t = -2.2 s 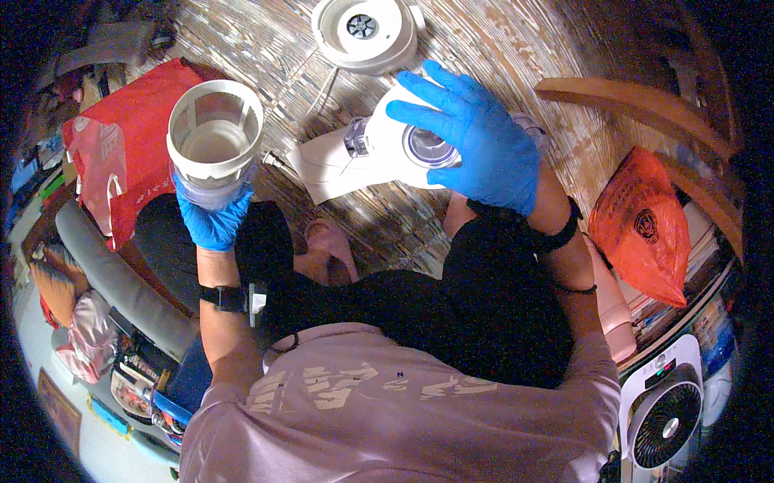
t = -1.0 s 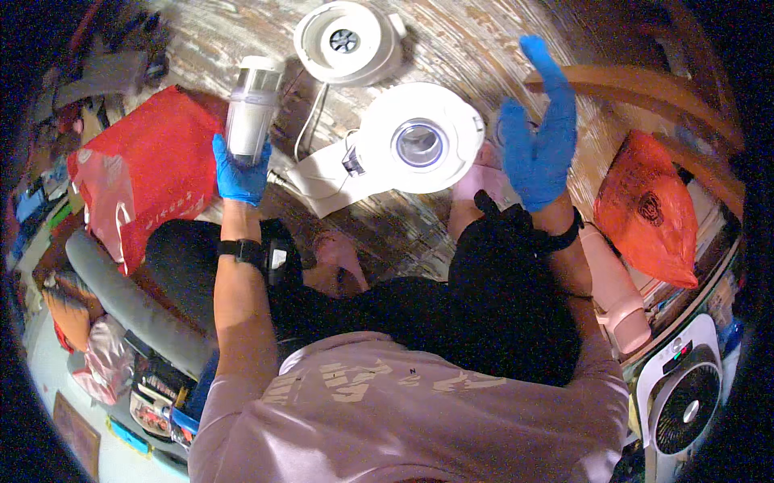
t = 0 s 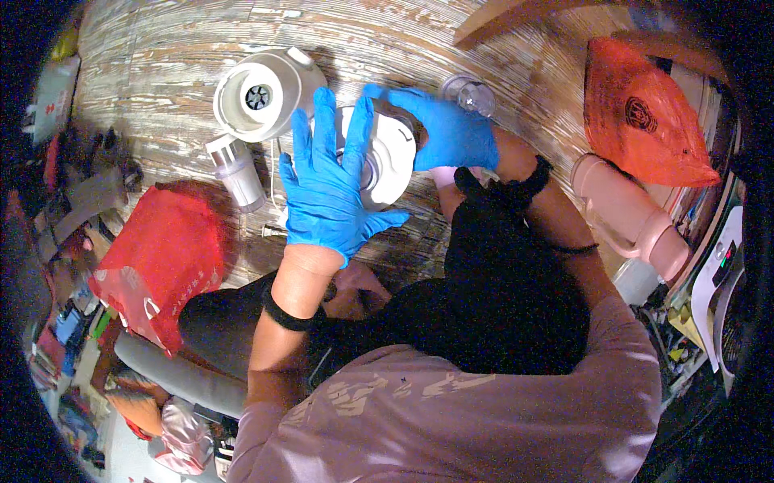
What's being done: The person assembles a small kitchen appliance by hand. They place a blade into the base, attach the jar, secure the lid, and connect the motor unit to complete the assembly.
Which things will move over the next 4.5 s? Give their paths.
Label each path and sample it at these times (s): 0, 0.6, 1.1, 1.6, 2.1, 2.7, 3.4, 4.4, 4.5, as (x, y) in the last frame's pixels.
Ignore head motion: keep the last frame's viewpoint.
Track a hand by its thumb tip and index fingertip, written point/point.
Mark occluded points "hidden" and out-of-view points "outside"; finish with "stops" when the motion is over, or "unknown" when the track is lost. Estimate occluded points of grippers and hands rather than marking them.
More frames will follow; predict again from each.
clear blender jar with handle: (327, 174) (350, 149) (378, 140) (337, 189) (346, 155) (341, 115) (337, 120) (357, 79) (358, 78)
white blender jar lid: (381, 157) (314, 152) (351, 146) (350, 129) (331, 135) (356, 110) (357, 117) (390, 85) (391, 84)
clear plastic lid cap: (369, 164) (281, 166) (328, 159) (354, 143) (368, 120) (394, 85) (395, 100) (429, 85) (431, 83)
left hand: (392, 210)/(369, 93) (355, 200)/(265, 105) (383, 204)/(323, 95) (363, 201)/(334, 161) (369, 177)/(365, 163) (374, 151)/(366, 148) (372, 159)/(363, 148) (404, 141)/(390, 133) (406, 140)/(392, 133)
right hand: (398, 166)/(366, 97) (356, 182)/(331, 89) (365, 178)/(336, 93) (411, 151)/(381, 76) (342, 151)/(307, 108) (370, 124)/(325, 83) (371, 127)/(326, 90) (410, 117)/(399, 31) (409, 115)/(396, 30)

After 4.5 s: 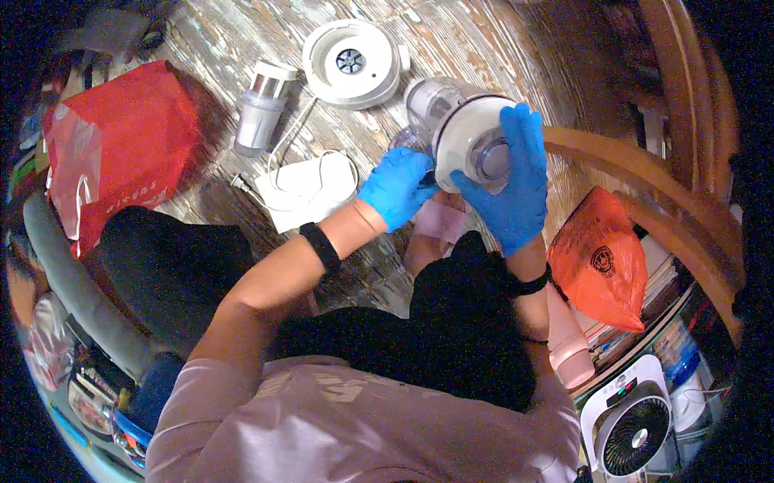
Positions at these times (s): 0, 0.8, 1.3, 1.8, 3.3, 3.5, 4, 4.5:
clear blender jar with handle: (435, 112) (434, 125) (438, 127) (414, 179) hidden hidden hidden hidden
white blender jar lid: (470, 141) (468, 140) (464, 143) (449, 135) stops
clear plastic lid cap: (492, 159) (489, 149) (484, 152) (464, 152) (460, 145) stops
left hand: (435, 185)/(427, 172) (452, 191)/(436, 179) (453, 191)/(441, 179) (420, 191)/(419, 174) (414, 185)/(424, 171) stops
right hand: (462, 172)/(510, 111) (478, 170)/(482, 103) (475, 175)/(474, 103) (450, 177)/(475, 110) (422, 162)/(458, 103) (423, 161)/(459, 105) (424, 170)/(447, 108) (420, 164)/(456, 112)

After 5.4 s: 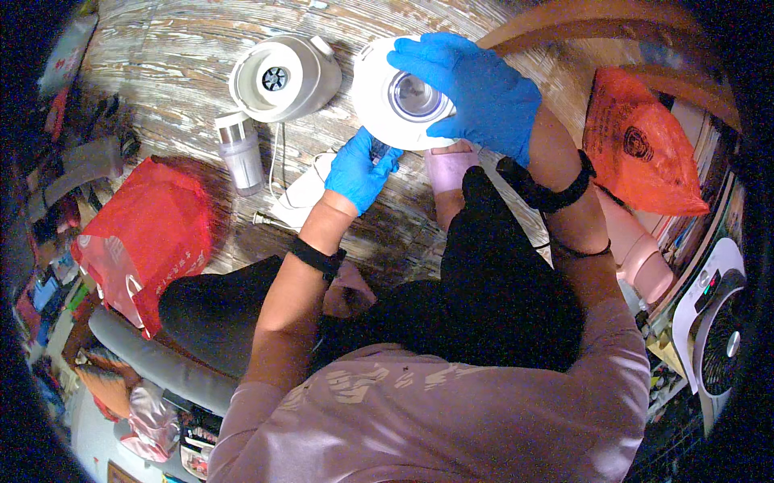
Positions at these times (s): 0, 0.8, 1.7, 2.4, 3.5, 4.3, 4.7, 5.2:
clear blender jar with handle: (380, 147) (378, 151) (366, 150) (369, 148) (391, 96) (387, 100) (382, 97) (372, 95)
white blender jar lid: (389, 97) (374, 94) (403, 85) (375, 93) (437, 106) (434, 106) (420, 102) (404, 104)
clear plastic lid cap: (415, 93) (401, 99) (404, 101) (400, 99) (471, 109) (461, 108) (447, 105) (433, 108)
left hand: (398, 150)/(391, 134) (393, 155)/(392, 134) (383, 151)/(380, 133) (387, 155)/(385, 132) (423, 164)/(404, 154) (419, 159)/(402, 154) (416, 160)/(401, 149) (407, 161)/(398, 143)
right hand: (430, 127)/(397, 56) (383, 113)/(381, 66) (501, 64)/(496, 41) (384, 116)/(381, 61) (450, 134)/(465, 66) (447, 130)/(454, 55) (426, 119)/(443, 54) (413, 118)/(420, 56)

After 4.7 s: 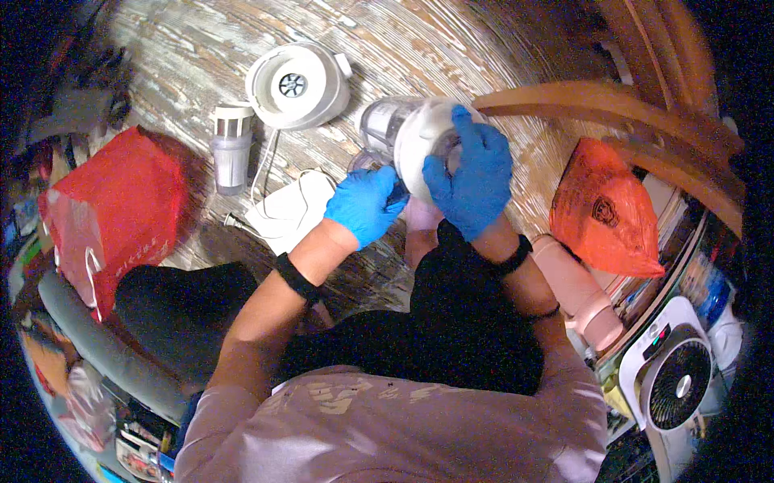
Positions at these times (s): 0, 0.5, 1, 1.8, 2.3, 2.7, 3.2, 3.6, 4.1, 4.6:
clear blender jar with handle: (387, 130) (380, 126) (376, 128) (373, 128) (367, 173) (342, 164) (335, 159) (353, 165) (352, 167) (359, 169)
white blender jar lid: (426, 145) (412, 145) (410, 149) (403, 142) (406, 131) (378, 132) (366, 124) (377, 131) (368, 133) (370, 136)
clear plastic lid cap: (450, 153) (438, 154) (438, 160) (427, 153) (421, 142) (399, 124) (391, 121) (403, 137) stops
left hand: (405, 197)/(392, 184) (398, 197)/(392, 178) (392, 194)/(380, 178) (391, 192)/(382, 173) (381, 185)/(377, 162) (360, 173)/(359, 156) (353, 166)/(350, 150) (364, 174)/(361, 149) (363, 178)/(363, 153) (374, 181)/(370, 159)
right hand: (427, 162)/(459, 107) (417, 159)/(439, 104) (418, 170)/(418, 117) (411, 157)/(419, 111) (490, 152)/(520, 75) (400, 157)/(364, 75) (404, 163)/(361, 60) (397, 172)/(376, 81) (383, 176)/(372, 86) (381, 144)/(374, 90)

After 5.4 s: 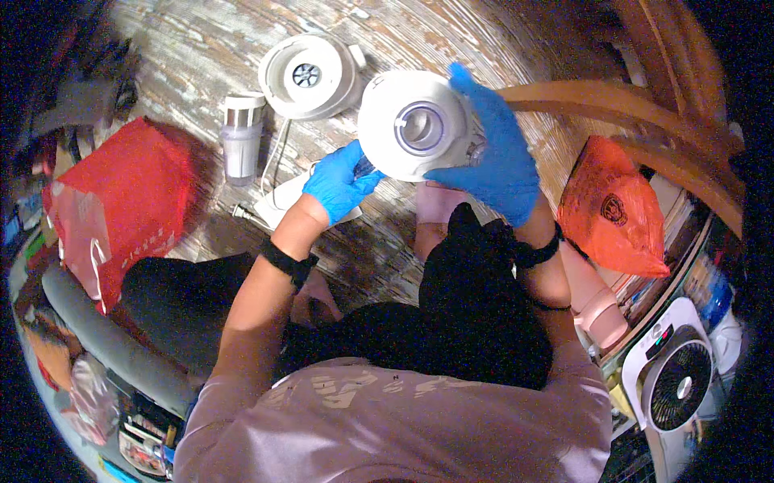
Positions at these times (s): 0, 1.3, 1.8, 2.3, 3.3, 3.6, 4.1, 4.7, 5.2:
white blender jar lid: (405, 121) (393, 138) (389, 137) (391, 143) (394, 147) (389, 145) (405, 137) (393, 147) (400, 163)
clear plastic lid cap: (421, 127) (421, 141) (415, 141) (420, 146) (422, 149) (417, 148) (419, 146) (419, 149) (421, 159)
left hand: (380, 173)/(374, 151) (391, 172)/(353, 100) (388, 175)/(363, 102) (369, 160)/(371, 97) (375, 157)/(366, 98) (371, 161)/(364, 106) (372, 165)/(362, 108) (376, 168)/(363, 110) (374, 168)/(371, 108)
right hand: (428, 173)/(457, 70) (416, 170)/(393, 99) (392, 173)/(388, 105) (431, 155)/(393, 104) (429, 174)/(399, 101) (424, 166)/(385, 106) (472, 142)/(463, 78) (428, 157)/(386, 112) (421, 163)/(387, 135)

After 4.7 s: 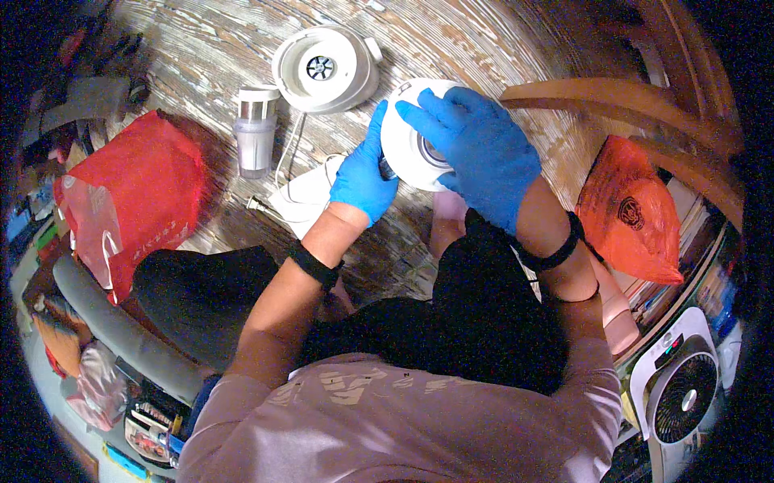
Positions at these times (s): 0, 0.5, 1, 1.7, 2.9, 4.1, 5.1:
white blender jar lid: (409, 142) (416, 158) (415, 146) (421, 116) (421, 123) (413, 115) (425, 162)
clear plastic lid cap: (435, 145) (438, 155) (443, 152) (423, 129) (541, 114) (438, 132) hidden
left hand: (392, 163)/(379, 104) (389, 162)/(387, 102) (392, 157)/(393, 101) (402, 168)/(383, 116) (406, 167)/(379, 125) (398, 159)/(384, 126) (405, 181)/(386, 127)
right hand: (444, 153)/(402, 107) (437, 159)/(403, 130) (448, 179)/(418, 112) (539, 127)/(545, 99) (542, 107)/(539, 82) (420, 154)/(430, 93) (391, 92)/(390, 40)

